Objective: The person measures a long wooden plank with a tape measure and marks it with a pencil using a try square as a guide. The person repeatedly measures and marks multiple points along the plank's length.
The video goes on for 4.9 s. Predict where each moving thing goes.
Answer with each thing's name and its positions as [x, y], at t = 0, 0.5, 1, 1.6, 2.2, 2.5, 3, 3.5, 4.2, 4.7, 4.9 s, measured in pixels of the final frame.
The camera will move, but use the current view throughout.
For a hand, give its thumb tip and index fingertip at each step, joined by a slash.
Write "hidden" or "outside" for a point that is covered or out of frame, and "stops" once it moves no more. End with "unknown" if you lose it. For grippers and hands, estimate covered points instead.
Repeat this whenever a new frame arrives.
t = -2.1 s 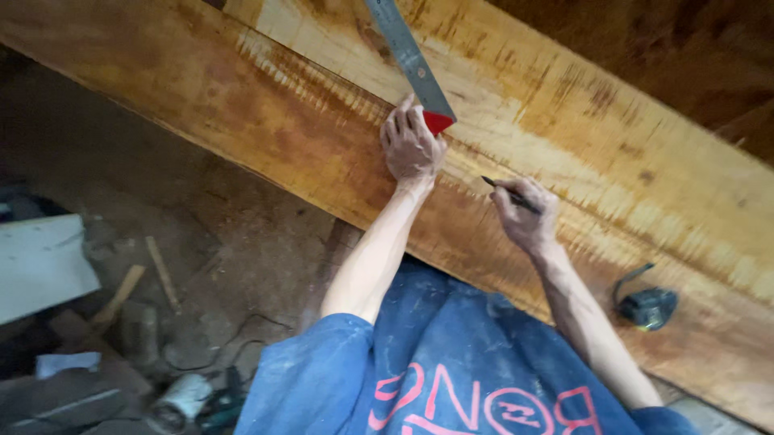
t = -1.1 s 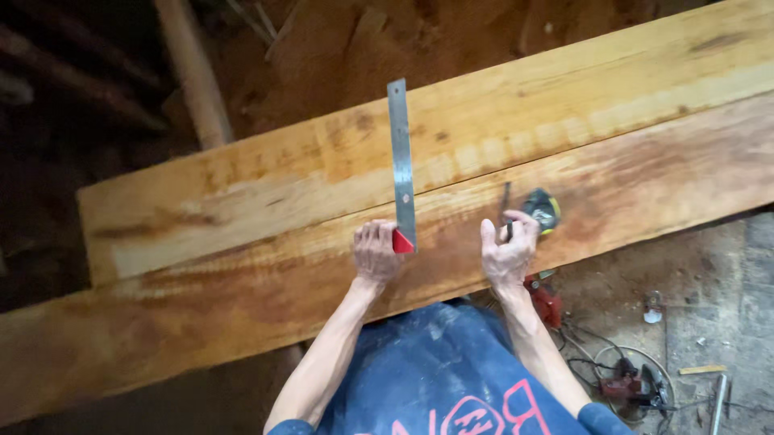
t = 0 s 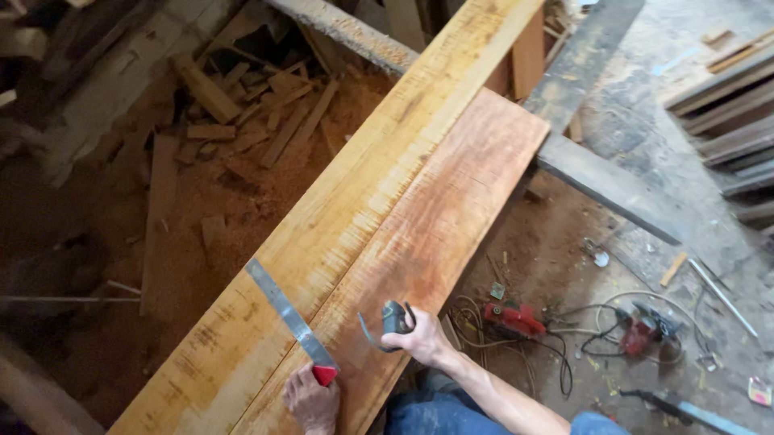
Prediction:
steel try square with red handle: [298, 326] [446, 387] [488, 391] [542, 336] [517, 307] [512, 305] [527, 307] [511, 264] [270, 308] [267, 307] [276, 310]
dark pencil: [410, 314] outside [501, 428] hidden hidden hidden hidden hidden [285, 315] [286, 313] [296, 317]
black and yellow tape measure: [394, 321] outside [484, 432] [556, 374] [526, 341] [517, 327] hidden hidden hidden hidden hidden
long reddish-brown wooden plank: [324, 387] [324, 387] [324, 387] [324, 387] [324, 387] [324, 387] [324, 387] [324, 387] [324, 387] [300, 391] [335, 386]
left hand: [328, 371]/[312, 365] outside/[421, 429] outside/[462, 428] [552, 392]/[545, 371] [546, 353]/[531, 333] [540, 352]/[526, 332] [539, 354]/[533, 330] [503, 347]/[488, 312] [321, 356]/[291, 351] [291, 340]/[260, 341] [298, 340]/[264, 340]
right hand: [389, 340]/[404, 329] outside/[438, 396] [478, 412]/[472, 398] [564, 350]/[558, 361] [532, 327]/[522, 328] [523, 309]/[516, 314] [533, 311]/[519, 315] [495, 282]/[495, 295] [296, 319]/[291, 304] [287, 324]/[297, 300] [302, 318]/[306, 303]

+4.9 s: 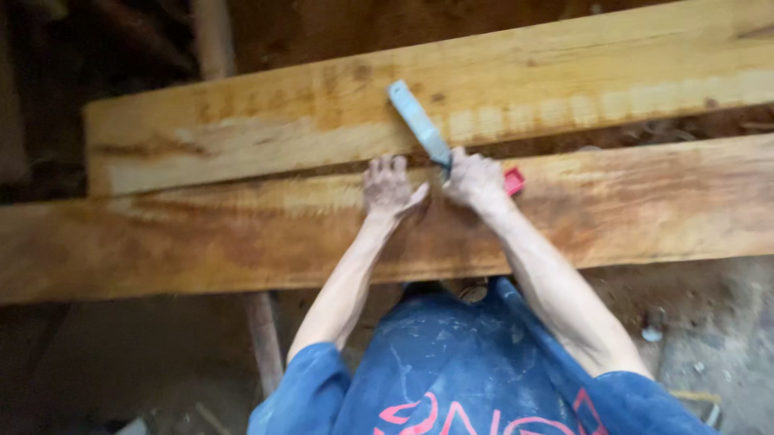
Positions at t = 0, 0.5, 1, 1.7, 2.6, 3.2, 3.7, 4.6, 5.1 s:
steel try square with red handle: [433, 143] [451, 159] [556, 149] [564, 269] [532, 245] [505, 240] [520, 258] stops
dark pencil: [443, 166] [459, 184] [568, 234] hidden [549, 321] [549, 309] [634, 365] [618, 371] [579, 341]
long reddish-brown wooden plank: [381, 230] [392, 238] [427, 249] [408, 252] [424, 283] [420, 288] [422, 289] [425, 289] [429, 293]
left hand: [426, 186]/[401, 158] [443, 202]/[402, 194] [501, 253]/[457, 247] [487, 283]/[473, 261] [496, 340]/[500, 304] [479, 341]/[516, 317] [484, 346]/[521, 324] [481, 349]/[519, 326] [492, 350]/[531, 327]
right hand: [448, 172]/[460, 162] [468, 197]/[481, 182] [554, 235]/[568, 208] [560, 291]/[511, 287] [513, 322]/[506, 315] [530, 297]/[518, 297] [643, 365]/[616, 348] [594, 361]/[598, 353] [538, 323]/[558, 336]

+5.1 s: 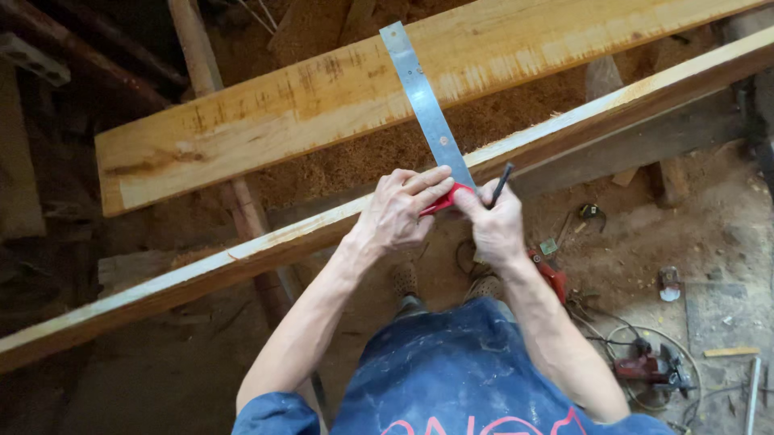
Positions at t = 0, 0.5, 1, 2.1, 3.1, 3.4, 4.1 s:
steel try square with red handle: [434, 124] [386, 134] [278, 173] [303, 160] [211, 253] [164, 291] [33, 350]
dark pencil: [497, 193] [454, 205] [353, 233] [360, 244] [278, 343] [238, 375] [109, 423]
long reddish-brown wooden plank: [387, 208] [368, 183] [326, 186] [277, 199] [180, 260] [199, 244] [140, 337]
left hand: [428, 214]/[450, 177] [326, 216]/[299, 170] [195, 214]/[174, 198] [246, 184]/[245, 184] [64, 275]/[62, 255] [80, 262]/[66, 237] outside
right hand: [463, 186]/[480, 194] [418, 205]/[441, 213] [324, 229]/[347, 230] [333, 234]/[351, 239] [256, 329]/[274, 343] [218, 364]/[233, 372] [89, 404]/[105, 415]

